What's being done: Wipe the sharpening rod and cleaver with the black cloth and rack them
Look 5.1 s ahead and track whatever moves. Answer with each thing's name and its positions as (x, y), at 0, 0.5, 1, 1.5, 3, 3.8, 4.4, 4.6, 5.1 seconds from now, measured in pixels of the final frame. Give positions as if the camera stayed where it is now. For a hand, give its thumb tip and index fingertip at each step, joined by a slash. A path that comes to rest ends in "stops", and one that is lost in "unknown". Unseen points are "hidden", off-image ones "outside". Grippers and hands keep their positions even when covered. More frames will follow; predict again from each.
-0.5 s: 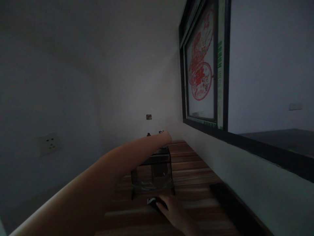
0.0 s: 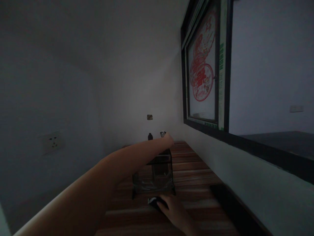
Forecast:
steel cleaver with patterned handle: (161, 151) (161, 149) (161, 149) (161, 149) (161, 149) (161, 149) (171, 140) (181, 139) (193, 143)
black cloth: (157, 203) (157, 205) (158, 209) (185, 210) (195, 198) stops
black and clear knife rack: (153, 172) (153, 172) (153, 172) (153, 172) (153, 172) (152, 170) (162, 161) (173, 160) (185, 162)
left hand: (173, 147)/(173, 143) (172, 149)/(173, 145) (173, 175)/(175, 174) (140, 199)/(142, 203) (131, 168)/(128, 158) (134, 169)/(138, 157) (146, 159)/(146, 148) (156, 158)/(156, 148) (169, 160)/(167, 150)
right hand: (158, 203)/(156, 198) (158, 207)/(156, 200) (161, 221)/(151, 207) (195, 224)/(179, 207) (177, 171)/(176, 159) (169, 167)/(167, 155) (180, 156)/(177, 148) (190, 155)/(187, 148) (203, 158)/(199, 152)

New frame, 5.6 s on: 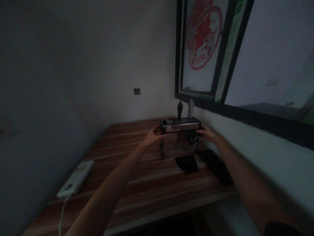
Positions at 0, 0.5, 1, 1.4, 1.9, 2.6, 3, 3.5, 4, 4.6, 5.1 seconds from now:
left hand: (165, 136)/(162, 127) (166, 137)/(162, 126) (146, 155)/(148, 156) (142, 161)/(141, 172) (144, 161)/(142, 171) stops
right hand: (196, 132)/(193, 127) (197, 132)/(194, 127) (205, 140)/(203, 142) (138, 183)/(146, 187) (137, 182)/(141, 186) (137, 181)/(142, 185) (137, 181)/(141, 184) (138, 178)/(142, 183) stops

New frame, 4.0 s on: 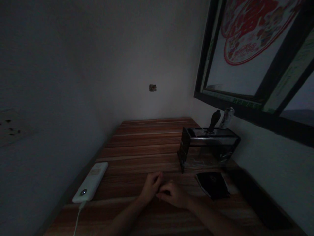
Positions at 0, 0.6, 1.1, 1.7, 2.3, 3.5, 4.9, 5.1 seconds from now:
left hand: (163, 174)/(160, 184) (163, 174)/(160, 184) (163, 175)/(161, 185) (163, 176)/(161, 185) (166, 179)/(163, 189) (166, 180)/(163, 190) (193, 152)/(185, 136) (193, 152)/(185, 135)
right hand: (157, 196)/(159, 201) (156, 196)/(158, 201) (157, 196)/(159, 202) (157, 198)/(158, 202) (156, 203)/(161, 205) (157, 202)/(162, 207) (232, 149)/(226, 141) (232, 147)/(224, 140)

